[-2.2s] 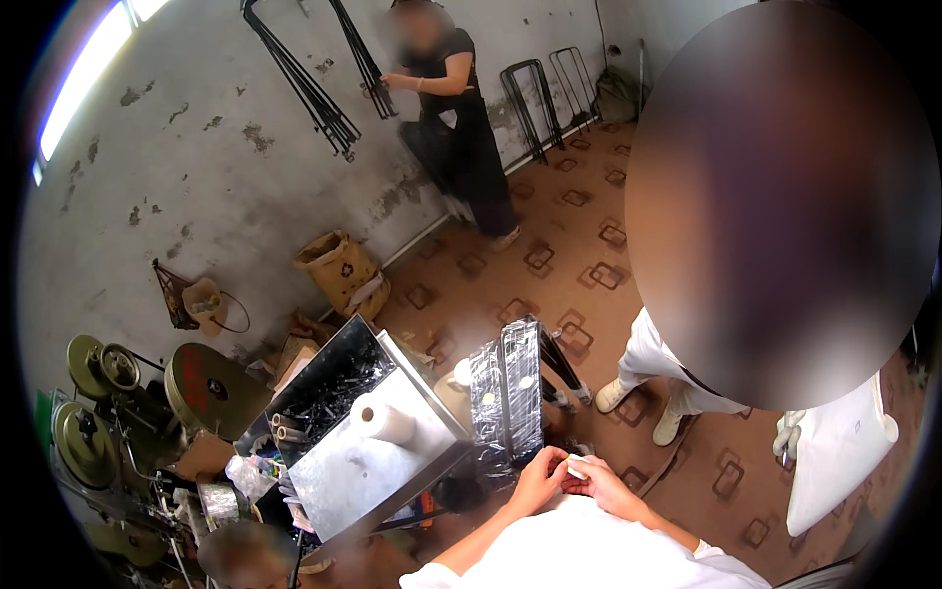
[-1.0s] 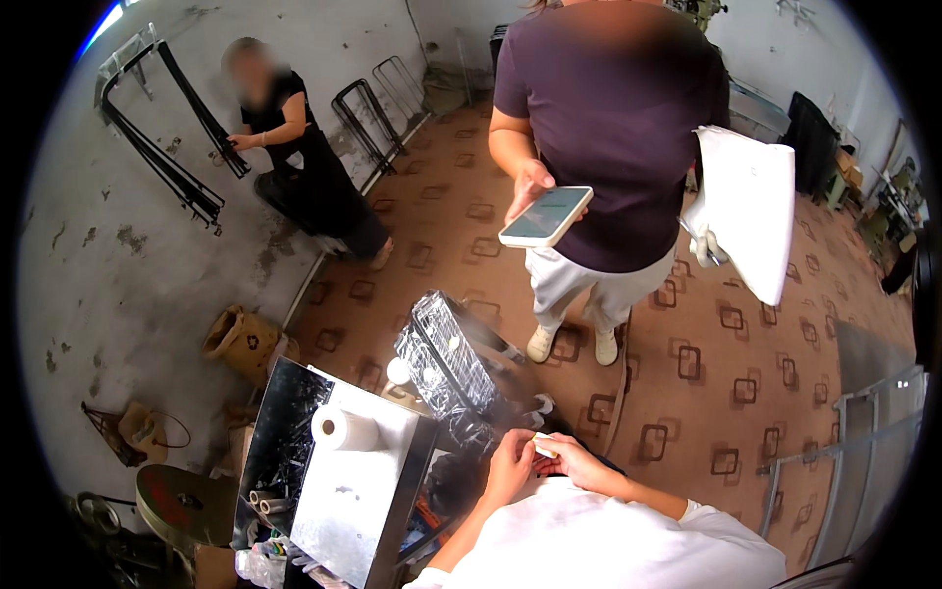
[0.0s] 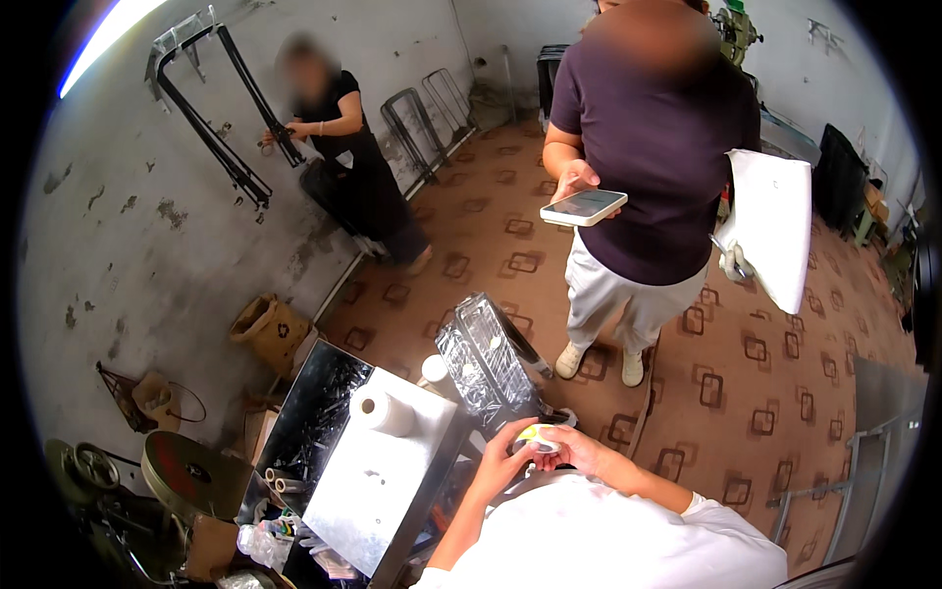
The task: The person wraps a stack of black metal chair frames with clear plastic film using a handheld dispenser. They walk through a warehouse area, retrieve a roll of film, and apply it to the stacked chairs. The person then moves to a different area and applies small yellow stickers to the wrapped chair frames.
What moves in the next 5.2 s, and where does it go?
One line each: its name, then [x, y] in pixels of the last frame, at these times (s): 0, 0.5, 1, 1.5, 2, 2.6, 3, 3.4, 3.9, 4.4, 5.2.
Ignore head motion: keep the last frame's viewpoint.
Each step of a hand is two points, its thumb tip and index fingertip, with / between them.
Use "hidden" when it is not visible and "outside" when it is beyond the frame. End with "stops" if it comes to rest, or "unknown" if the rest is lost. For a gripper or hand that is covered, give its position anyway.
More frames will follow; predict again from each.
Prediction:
roll of yellow stickers: [539, 439] [535, 424] [548, 437] [549, 438] [544, 434] [546, 432] [543, 412] [636, 358] [683, 383] [519, 358] [514, 390]
left hand: [539, 445]/[536, 421] [533, 428]/[528, 407] [523, 442]/[526, 434] [532, 444]/[536, 435] [520, 446]/[528, 419] [537, 441]/[537, 417] [526, 425]/[528, 404] [478, 449]/[397, 429] outside [501, 402]/[491, 385] [523, 430]/[511, 409]
right hand: [544, 426]/[531, 445] [539, 413]/[528, 434] [548, 421]/[541, 444] [547, 421]/[541, 447] [542, 418]/[537, 442] [541, 418]/[538, 441] [543, 403]/[538, 415] [600, 411]/[609, 338] [605, 454]/[669, 387] [511, 361]/[514, 350] [505, 401]/[504, 387]

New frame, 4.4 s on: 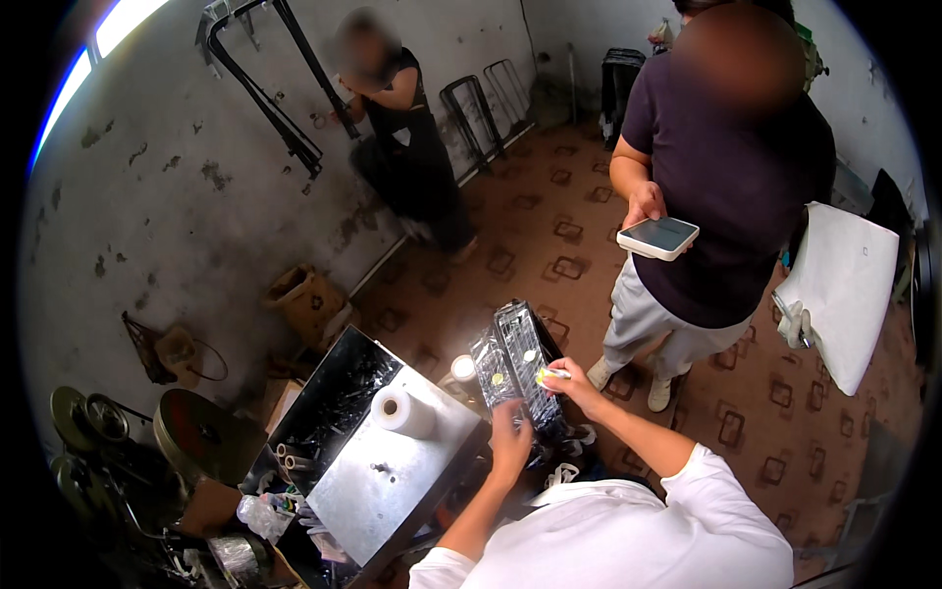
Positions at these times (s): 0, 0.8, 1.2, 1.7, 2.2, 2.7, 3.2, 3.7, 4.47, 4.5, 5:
roll of yellow stickers: [552, 378] [540, 407] [530, 412] [568, 449] [608, 485] [748, 458] [790, 439] [845, 373] [772, 201] [769, 198] [699, 135]
left hand: [526, 420]/[519, 402] [542, 448]/[533, 424] [536, 450]/[530, 425] [521, 433]/[523, 421] [563, 474]/[569, 470] [690, 473]/[695, 468] [763, 445]/[766, 439] [827, 382]/[829, 373] [768, 221]/[763, 214] [765, 219]/[759, 213] [705, 160]/[692, 153]
right hand: [543, 381]/[548, 369] [529, 417]/[531, 402] [518, 421]/[522, 403] [521, 368]/[525, 372] [612, 465]/[605, 479] [745, 454]/[738, 453] [793, 437]/[785, 439] [848, 366]/[840, 369] [777, 199]/[768, 203] [774, 197]/[764, 201] [709, 135]/[690, 136]

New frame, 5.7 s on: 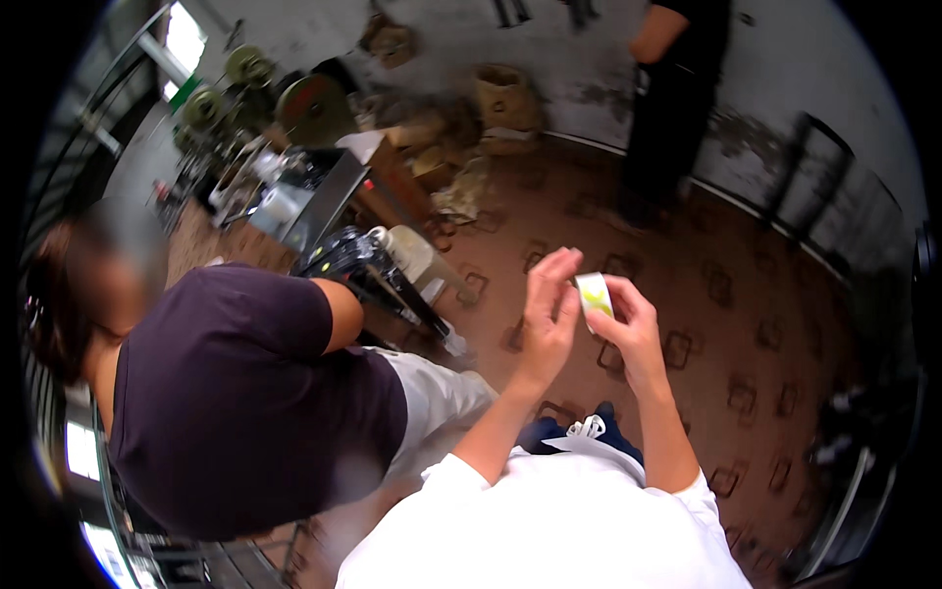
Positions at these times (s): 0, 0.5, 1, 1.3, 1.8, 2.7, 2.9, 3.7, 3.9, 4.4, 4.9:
roll of yellow stickers: [595, 299] [593, 216] [638, 105] [536, 153] [529, 169] [494, 185] [492, 187] [494, 186] [492, 188] stops
left hand: [575, 292]/[573, 258] [542, 262]/[543, 245] [494, 202]/[498, 192] [489, 185]/[492, 176] [519, 171]/[515, 163] [487, 184]/[484, 181] [485, 186]/[483, 183] [488, 184]/[486, 179] [486, 186]/[484, 181] stops
right hand: [590, 312]/[595, 285] [586, 220]/[589, 217] [627, 93]/[630, 106] [531, 145]/[537, 156] [519, 164]/[520, 174] [485, 179]/[490, 193] [482, 180]/[488, 195] [487, 179]/[492, 192] [485, 181]/[491, 194] [475, 188]/[485, 203] [478, 180]/[487, 201]

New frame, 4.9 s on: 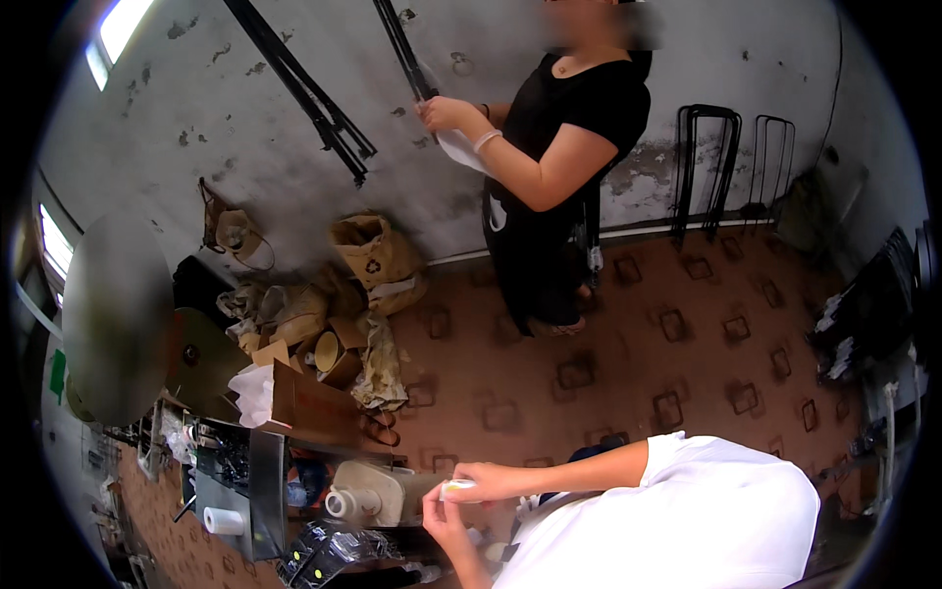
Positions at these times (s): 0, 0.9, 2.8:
roll of yellow stickers: [458, 487] [466, 500] [707, 300]
right hand: [445, 494]/[459, 488] [454, 506]/[465, 501] [696, 345]/[658, 266]

